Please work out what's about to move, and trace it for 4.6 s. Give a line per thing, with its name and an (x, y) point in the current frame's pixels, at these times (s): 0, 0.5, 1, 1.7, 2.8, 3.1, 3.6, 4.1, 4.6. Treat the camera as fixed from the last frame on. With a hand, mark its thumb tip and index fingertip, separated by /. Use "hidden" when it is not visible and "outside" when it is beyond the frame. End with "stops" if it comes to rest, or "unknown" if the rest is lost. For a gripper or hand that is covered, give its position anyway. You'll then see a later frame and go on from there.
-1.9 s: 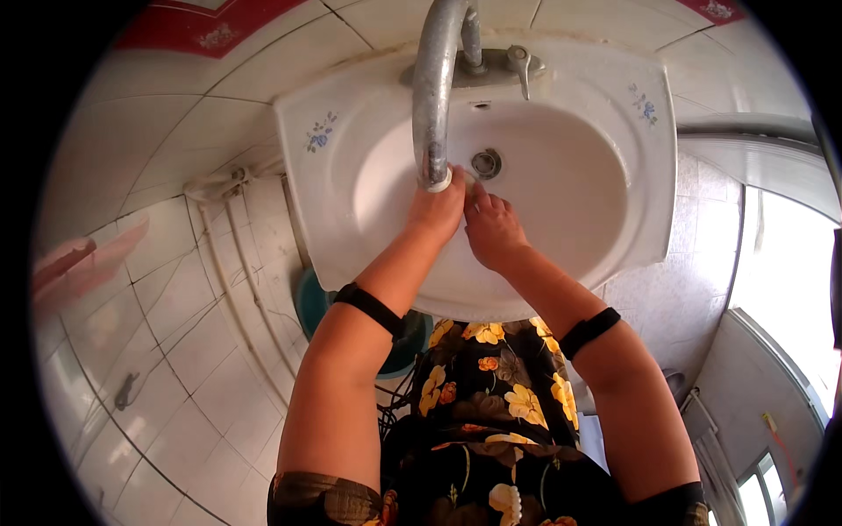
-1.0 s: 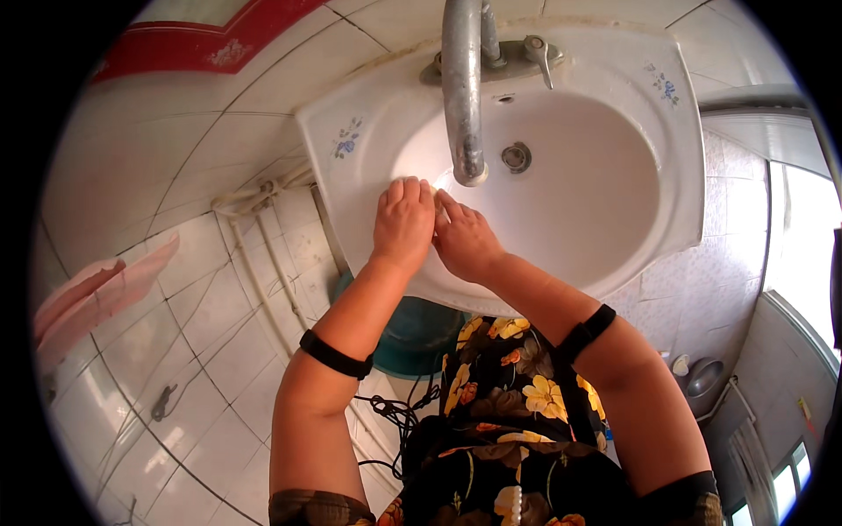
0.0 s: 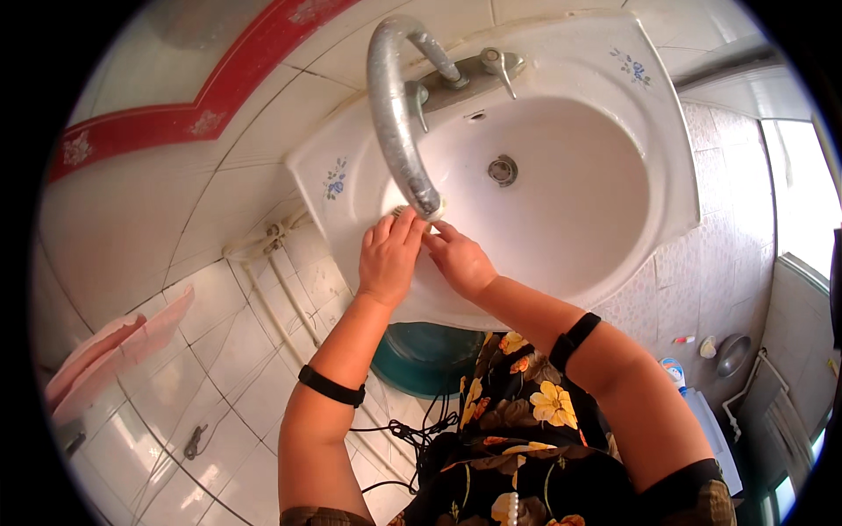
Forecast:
round yellow scrubber: (405, 214) (423, 171) (441, 146) (435, 148) (459, 194) (479, 217) (479, 230) (449, 214) (368, 144)
curved metal faucet spout: (385, 85) (385, 85) (385, 85) (385, 85) (385, 85) (385, 85) (385, 85) (343, 85) (310, 54)
left hand: (415, 241)/(424, 215) (414, 190)/(426, 162) (437, 166)/(453, 140) (431, 175)/(443, 145) (457, 216)/(454, 176) (484, 242)/(469, 202) (485, 248)/(467, 212) (464, 232)/(435, 197) (387, 160)/(343, 134)
right hand: (435, 255)/(418, 231) (424, 196)/(415, 173) (442, 176)/(434, 151) (439, 185)/(429, 162) (494, 136)/(504, 112) (510, 91)/(508, 76) (485, 100)/(484, 77) (337, 166)/(366, 154) (276, 108)/(296, 108)

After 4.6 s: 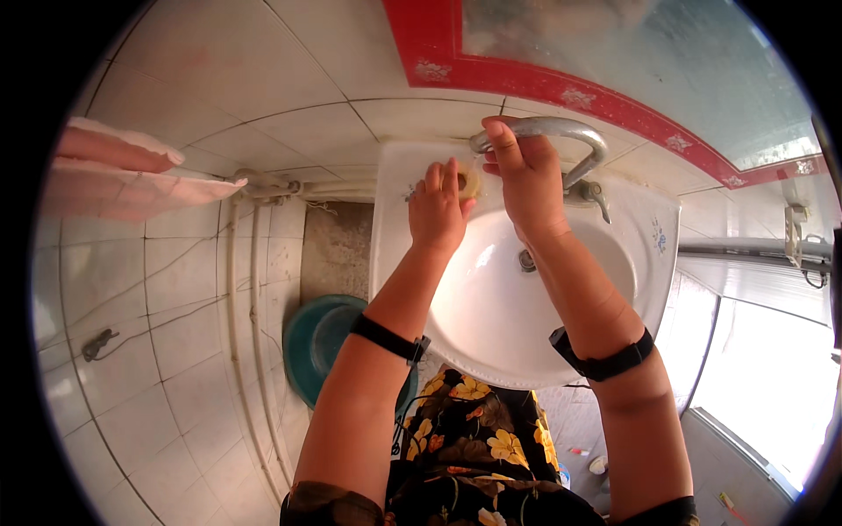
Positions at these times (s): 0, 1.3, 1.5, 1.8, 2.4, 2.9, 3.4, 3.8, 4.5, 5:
round yellow scrubber: (463, 181) (416, 177) (415, 216) (415, 189) (410, 302) (432, 335) (414, 278) (462, 165) (417, 206) (397, 261)
left hand: (466, 202)/(453, 160) (425, 199)/(408, 161) (426, 242)/(407, 207) (427, 211)/(406, 171) (423, 318)/(398, 291) (445, 347)/(418, 326) (427, 294)/(400, 267) (461, 178)/(454, 150) (418, 221)/(409, 187) (406, 278)/(388, 245)
right hand: (490, 122)/(485, 129) (435, 186)/(422, 161) (434, 230)/(419, 206) (427, 201)/(415, 176) (432, 311)/(410, 292) (448, 338)/(425, 322) (437, 284)/(413, 267) (471, 180)/(474, 153) (430, 221)/(418, 189) (415, 273)/(397, 246)

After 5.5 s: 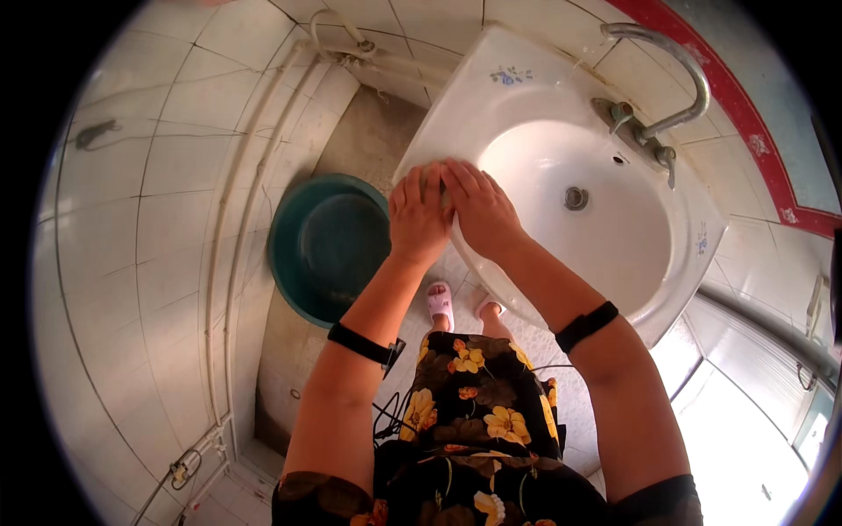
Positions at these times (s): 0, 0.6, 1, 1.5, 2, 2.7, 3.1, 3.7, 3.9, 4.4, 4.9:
round yellow scrubber: (441, 188) (531, 291) (551, 310) (638, 299) (574, 277) (635, 249) (672, 216) (682, 210) (682, 232) (681, 249) (671, 270)
curved metal faucet spout: (675, 50) (675, 50) (675, 50) (675, 50) (679, 72) (741, 153) (755, 179) stops
left hand: (453, 215)/(440, 174) (525, 310)/(536, 281) (546, 328)/(562, 302) (631, 312)/(641, 285) (572, 289)/(576, 257) (626, 270)/(642, 230) (658, 225)/(672, 198) (676, 224)/(688, 200) (666, 258)/(682, 233) (671, 274)/(691, 252) (666, 277)/(692, 256)
right hand: (457, 213)/(448, 178) (533, 316)/(545, 284) (552, 336)/(564, 308) (666, 262)/(673, 234) (616, 33)/(599, 34) (719, 213)/(719, 200) (663, 254)/(669, 228) (679, 247)/(684, 219) (672, 279)/(678, 253) (674, 289)/(682, 264) (674, 291)/(681, 267)

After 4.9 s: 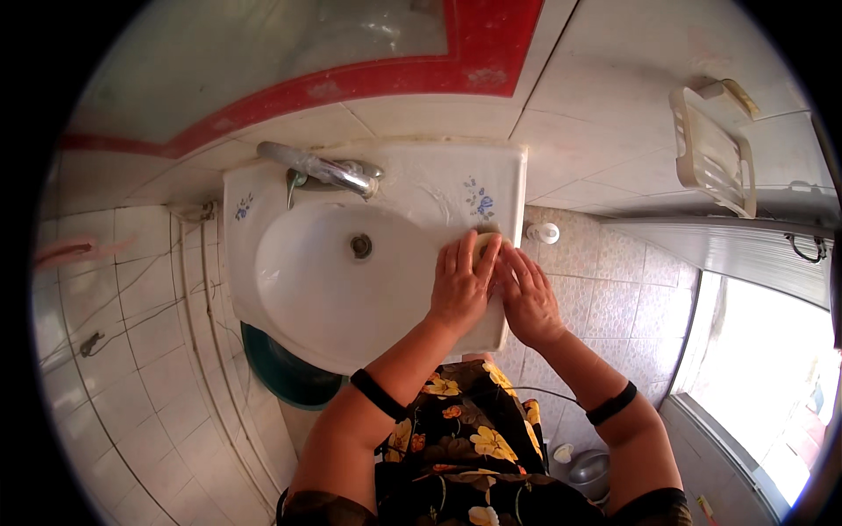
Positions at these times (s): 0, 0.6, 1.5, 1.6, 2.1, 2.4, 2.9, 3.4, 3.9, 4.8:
round yellow scrubber: (485, 249) (505, 232) (489, 306) (500, 287) (493, 276) (453, 226) (433, 200) (448, 205) (512, 174) (514, 157)
left hand: (493, 257)/(500, 218) (508, 248)/(522, 217) (486, 324)/(504, 299) (497, 309)/(513, 282) (492, 299)/(506, 271) (457, 244)/(459, 208) (448, 225)/(435, 190) (457, 225)/(448, 189) (516, 198)/(521, 164) (521, 180)/(528, 149)
right hand: (507, 267)/(501, 236) (516, 268)/(517, 236) (492, 342)/(497, 315) (500, 327)/(507, 297) (491, 315)/(501, 285) (467, 261)/(461, 227) (458, 233)/(443, 203) (476, 230)/(459, 201) (520, 208)/(525, 172) (523, 192)/(526, 159)

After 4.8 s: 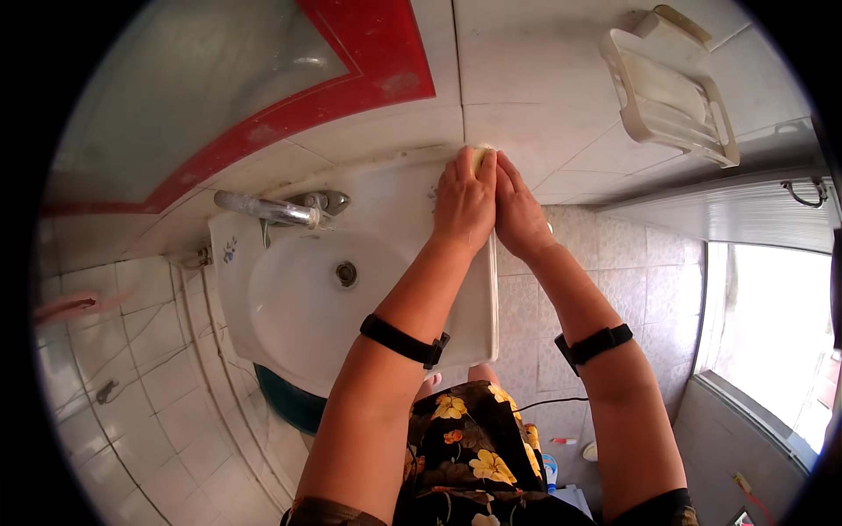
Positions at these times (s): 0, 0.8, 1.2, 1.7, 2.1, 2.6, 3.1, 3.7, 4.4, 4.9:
round yellow scrubber: (479, 162) (478, 177) (496, 307) (415, 368) (339, 366) (342, 332) (356, 304) (333, 299) (335, 249) (330, 244)
curved metal faucet spout: (257, 205) (257, 205) (257, 205) (257, 205) (257, 205) (257, 205) (257, 205) (239, 216) (257, 222) (257, 222)
left hand: (489, 185)/(491, 152) (484, 202)/(485, 175) (493, 329)/(507, 302) (409, 386)/(421, 371) (348, 385)/(343, 359) (344, 345)/(343, 316) (362, 319)/(358, 292) (333, 319)/(333, 290) (332, 267)/(333, 248) (320, 271)/(323, 253)
right hand: (494, 196)/(492, 161) (490, 220)/(488, 182) (491, 339)/(499, 307) (413, 395)/(417, 370) (350, 395)/(344, 367) (341, 371)/(340, 329) (390, 276)/(403, 246) (325, 301)/(326, 279) (335, 264)/(348, 254) (343, 246)/(346, 248)

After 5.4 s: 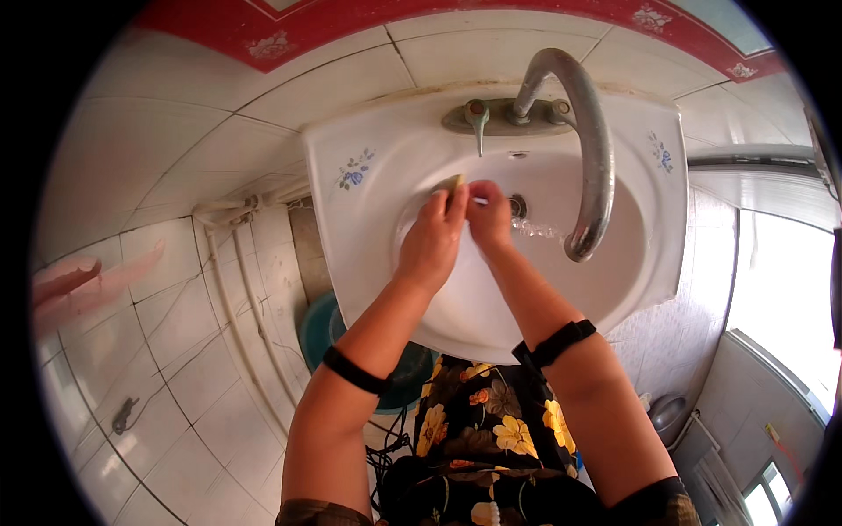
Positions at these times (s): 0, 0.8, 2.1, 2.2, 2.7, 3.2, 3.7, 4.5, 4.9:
round yellow scrubber: (454, 189) (529, 241) (567, 267) (571, 269) (542, 264) (523, 266) (518, 237) (558, 188) (561, 176)
left hand: (453, 219)/(466, 187) (519, 253)/(515, 247) (583, 272)/(579, 255) (571, 300)/(571, 288) (541, 274)/(535, 274) (519, 286)/(512, 285) (506, 228)/(517, 236) (581, 210)/(573, 203) (581, 186)/(566, 184)
right hand: (460, 193)/(466, 191) (529, 235)/(536, 228) (589, 249)/(586, 238) (579, 273)/(575, 263) (549, 251)/(548, 243) (527, 261)/(524, 251) (520, 224)/(522, 221) (582, 228)/(584, 211) (599, 223)/(598, 204)

